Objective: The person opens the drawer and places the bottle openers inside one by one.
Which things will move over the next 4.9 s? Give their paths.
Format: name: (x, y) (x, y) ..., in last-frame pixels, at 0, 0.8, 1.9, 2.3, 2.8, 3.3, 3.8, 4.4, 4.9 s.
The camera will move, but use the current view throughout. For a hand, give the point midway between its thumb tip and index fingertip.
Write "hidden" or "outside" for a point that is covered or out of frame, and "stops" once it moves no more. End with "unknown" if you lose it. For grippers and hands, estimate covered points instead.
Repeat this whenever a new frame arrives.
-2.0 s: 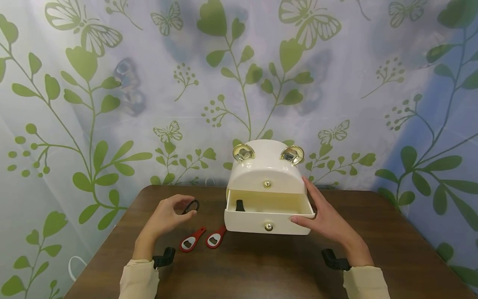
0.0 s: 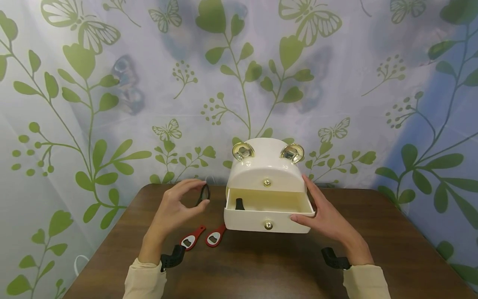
black bottle opener: (205, 194) (214, 192) (233, 188) (238, 190) (242, 197) hidden hidden hidden hidden
left hand: (210, 195) (220, 193) (237, 190) (243, 193) (249, 199) (251, 201) (251, 202) (255, 205) (265, 216)

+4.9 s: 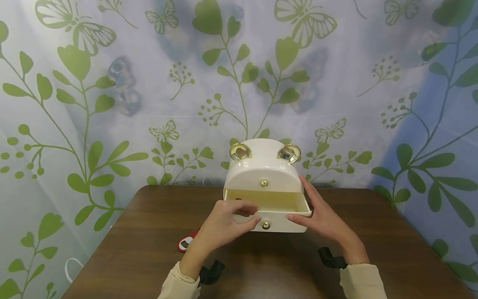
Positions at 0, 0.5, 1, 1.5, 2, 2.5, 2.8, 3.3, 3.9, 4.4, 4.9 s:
cream rectangular drawer with gold knob: (266, 217) (266, 217) (266, 217) (266, 218) (265, 215) (265, 212) (264, 209) (264, 206) (264, 202) stops
left hand: (263, 217) (266, 226) (269, 230) (270, 228) (268, 225) (268, 220) (267, 218) (266, 214) (266, 208) stops

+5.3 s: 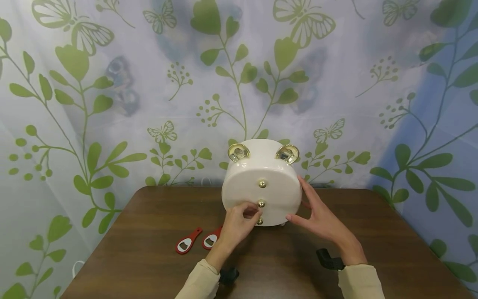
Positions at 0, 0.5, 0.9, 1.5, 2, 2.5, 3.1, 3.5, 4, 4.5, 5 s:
cream curved drawer with gold knob: (261, 218) (261, 218) (261, 218) (261, 218) (261, 216) (261, 218) (261, 222) (262, 227) (263, 232) stops
left hand: (264, 212) (263, 218) (264, 221) (265, 222) (265, 221) (265, 222) (266, 230) (267, 236) (268, 243) (269, 247) (273, 248)

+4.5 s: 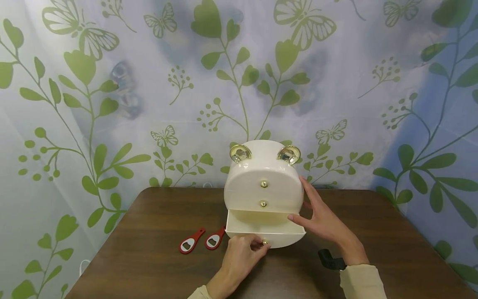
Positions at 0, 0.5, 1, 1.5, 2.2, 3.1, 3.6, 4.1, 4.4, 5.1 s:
left hand: (271, 247) (274, 248) (271, 239) (251, 219) (204, 206) (195, 227) (195, 233) (199, 234) (200, 233) (203, 233)

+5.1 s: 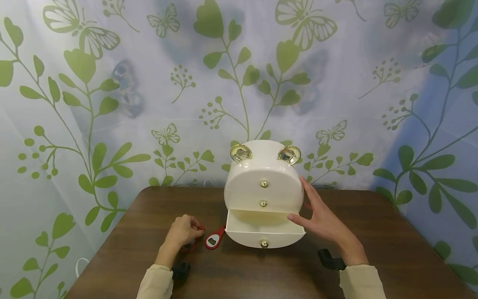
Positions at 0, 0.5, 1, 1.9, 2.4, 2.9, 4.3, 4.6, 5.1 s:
red and white bottle opener: (190, 243) (193, 240) (194, 233) (205, 221) (209, 217) (216, 211) (242, 223) (243, 223) (247, 226)
left hand: (204, 232) (205, 228) (206, 219) (214, 209) (217, 205) (221, 201) (246, 219) (248, 221) (250, 224)

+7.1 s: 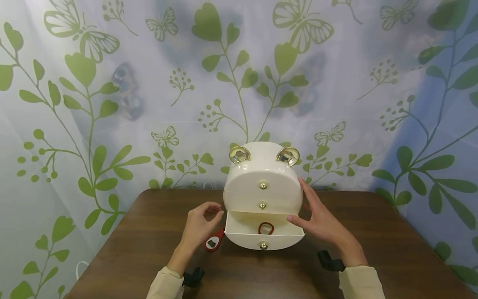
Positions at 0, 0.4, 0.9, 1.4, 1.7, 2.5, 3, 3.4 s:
left hand: (225, 212) (225, 215) (223, 223) (223, 226) (222, 227) (221, 233) stops

